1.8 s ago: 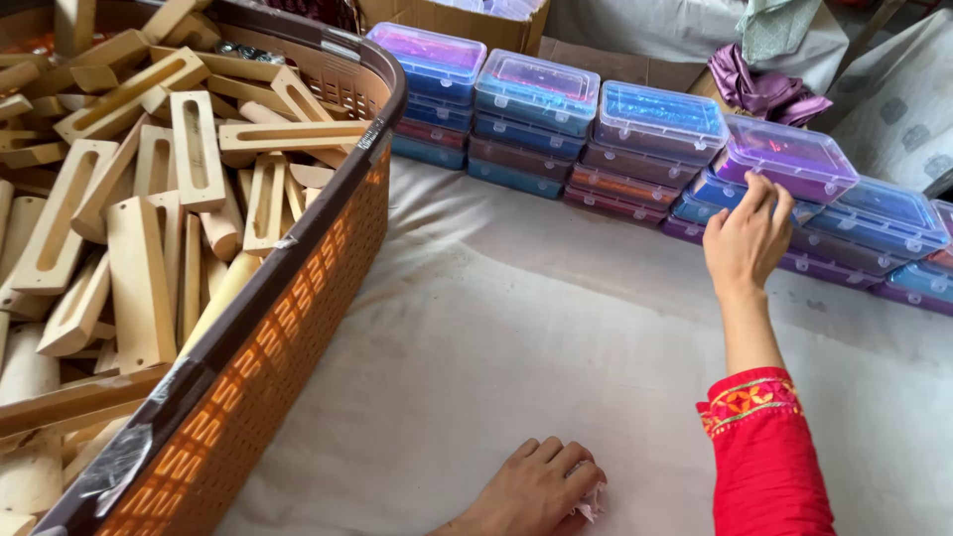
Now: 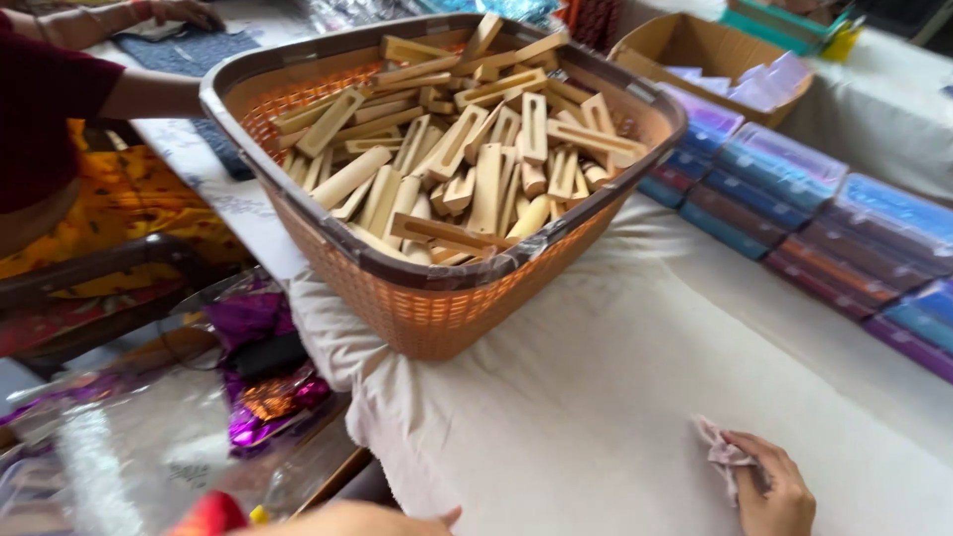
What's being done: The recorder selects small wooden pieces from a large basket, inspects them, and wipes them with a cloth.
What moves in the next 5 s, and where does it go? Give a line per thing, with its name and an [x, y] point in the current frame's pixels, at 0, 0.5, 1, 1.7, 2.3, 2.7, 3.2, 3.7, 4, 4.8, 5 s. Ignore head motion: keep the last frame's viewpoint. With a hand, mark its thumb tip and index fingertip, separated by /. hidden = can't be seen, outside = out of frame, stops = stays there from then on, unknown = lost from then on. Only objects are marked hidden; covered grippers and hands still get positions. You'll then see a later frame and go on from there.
pair of slotted wooden pieces: hidden hidden hidden [520, 122] [522, 139] [527, 137] [533, 59] [651, 58] [690, 326] [625, 321] [620, 322]
right hand: [742, 462]/[735, 434] [714, 459]/[722, 445] [709, 461]/[719, 449] [715, 478]/[721, 451] stops

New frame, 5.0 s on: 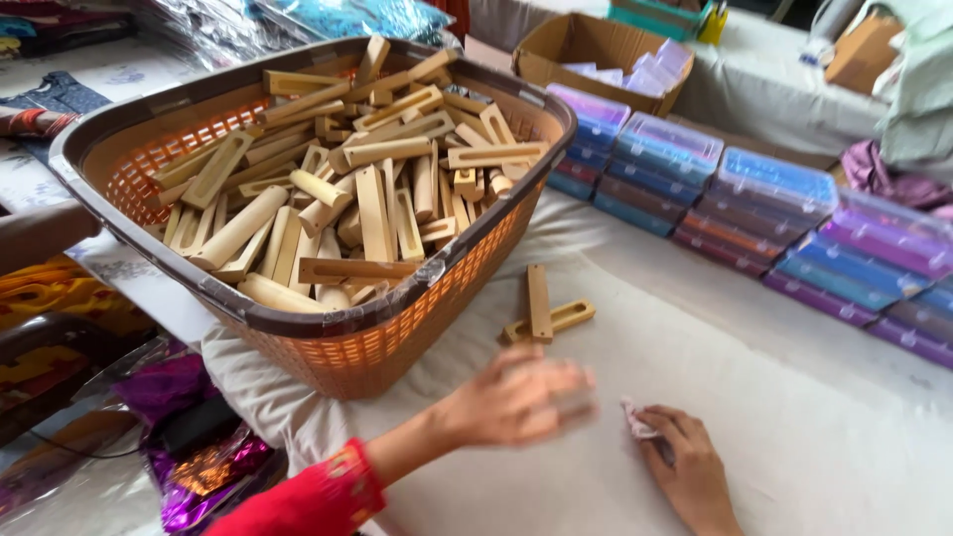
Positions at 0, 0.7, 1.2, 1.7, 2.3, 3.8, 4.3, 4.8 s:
pair of slotted wooden pieces: hidden hidden hidden hidden [315, 192] [399, 130] [541, 142] [596, 379]
left hand: [556, 396]/[584, 391] [394, 230]/[402, 176] [332, 138]/[323, 136] [337, 187]/[328, 173] [355, 193]/[350, 170] [403, 148]/[378, 154] [501, 189]/[527, 145] [598, 396]/[605, 336]

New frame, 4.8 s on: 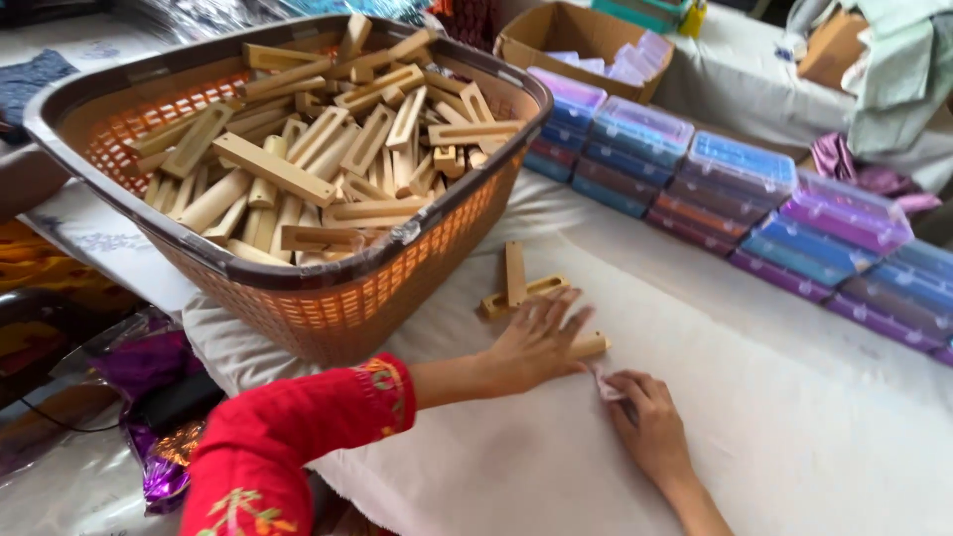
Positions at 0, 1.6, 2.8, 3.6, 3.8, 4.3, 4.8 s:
pair of slotted wooden pieces: [518, 286] [518, 286] [518, 286] [518, 286] [518, 286] [502, 281] [483, 263]
pair of slotted wooden pieces: [573, 350] [551, 332] [551, 332] [551, 332] [551, 332] [530, 296] [489, 285]
slotted wooden piece: hidden [328, 102] [349, 87] [563, 357] [558, 349] [531, 312] [500, 289]
left hand: [575, 365]/[582, 308] [320, 122]/[302, 107] [358, 95]/[327, 93] [550, 347]/[553, 304] [581, 388]/[589, 345] [542, 333]/[559, 306] [515, 298]/[532, 274]

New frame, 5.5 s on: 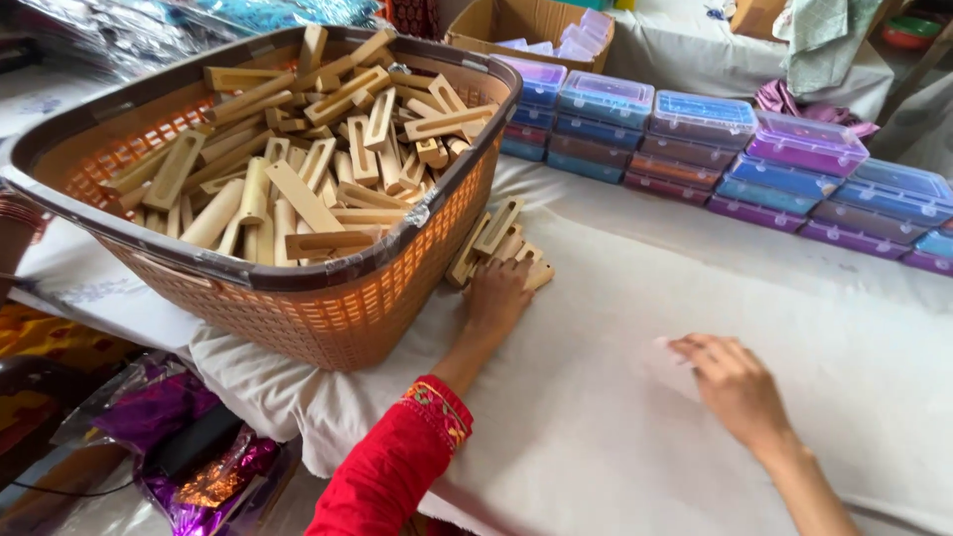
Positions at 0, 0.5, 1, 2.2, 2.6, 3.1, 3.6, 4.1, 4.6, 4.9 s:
small pale pink cloth: [677, 351] [716, 362] [711, 358] [720, 357] [744, 352] [696, 372] [706, 368] [706, 368] [692, 347] [709, 349]
slotted wooden piece: [524, 283] [569, 325] [574, 327] [580, 336] [654, 355] [675, 371] [704, 376] [714, 372] [679, 365] [684, 368]
left hand: [532, 294]/[528, 259] [572, 340]/[577, 313] [567, 339]/[573, 319] [569, 355]/[575, 324] [641, 379]/[647, 341] [673, 388]/[672, 313] [661, 386]/[678, 363] [665, 383]/[683, 361] [669, 376]/[671, 318] [640, 374]/[649, 350]
right hand: [700, 366]/[674, 344] [719, 377]/[714, 361] [717, 372]/[708, 358] [732, 376]/[710, 351] [758, 368]/[742, 355] [699, 373]/[699, 351] unknown

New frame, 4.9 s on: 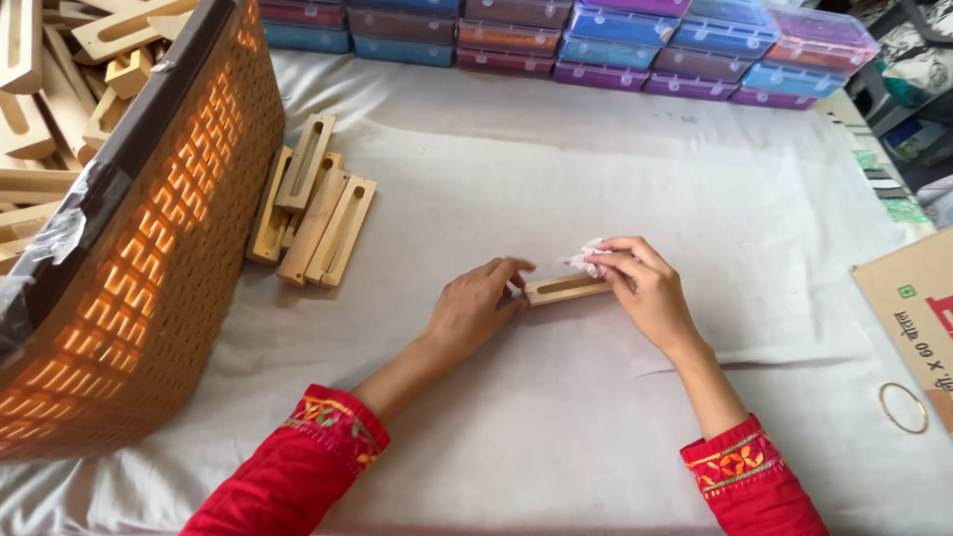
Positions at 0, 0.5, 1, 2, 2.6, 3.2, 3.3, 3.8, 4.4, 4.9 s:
small pale pink cloth: [591, 259] [586, 246] [591, 269] [555, 271] [627, 249] [604, 260] [570, 271] [551, 284] [547, 273] [559, 267]
slotted wooden piece: [569, 287] [579, 284] [576, 271] [580, 268] [568, 268] [562, 277] [559, 284] [592, 278] [581, 268] [583, 270]
left hand: [525, 307]/[530, 277] [552, 311]/[540, 280] [541, 307]/[528, 272] [537, 301]/[526, 271] [537, 297]/[524, 271] [524, 276]/[524, 251] [517, 273]/[521, 264] [538, 320]/[530, 292] [525, 303]/[511, 284] [527, 300]/[515, 279]
right hand: [607, 268]/[594, 255] [599, 248]/[591, 232] [584, 289]/[581, 268] [557, 307]/[545, 282] [615, 284]/[602, 264] [626, 270]/[605, 254] [592, 278]/[577, 261] [578, 285]/[565, 271] [562, 304]/[540, 288] [567, 302]/[547, 265]

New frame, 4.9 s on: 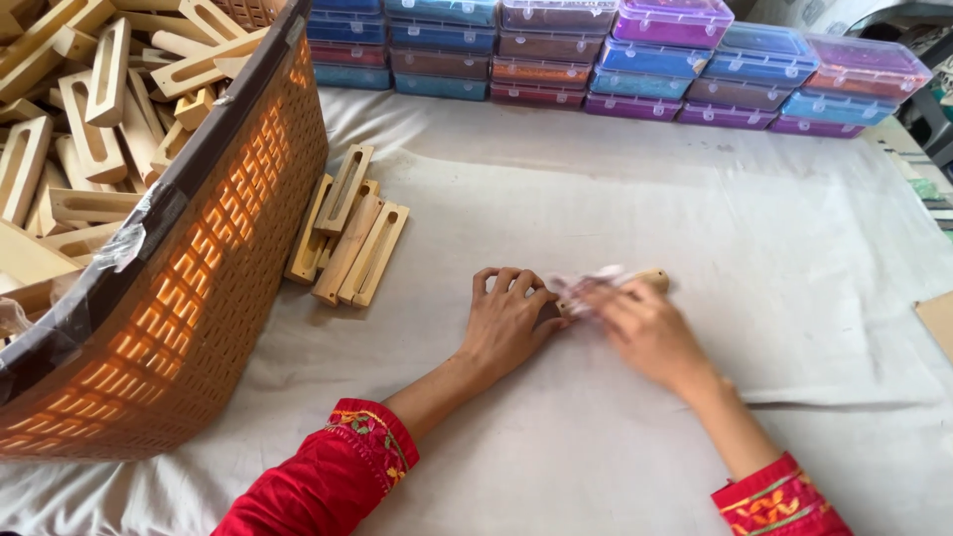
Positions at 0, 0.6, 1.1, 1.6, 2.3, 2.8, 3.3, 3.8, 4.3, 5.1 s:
small pale pink cloth: [590, 290] [625, 278] [611, 287] [634, 283] [592, 292] [585, 291] [581, 296] [578, 295] [599, 287] [641, 275]
right hand: [598, 325]/[578, 288] [627, 307]/[627, 279] [643, 305]/[616, 289] [633, 295]/[633, 283] [613, 317]/[584, 295] [612, 310]/[587, 293] [590, 326]/[576, 306] [584, 319]/[570, 290] [603, 314]/[590, 290] [654, 286]/[645, 264]

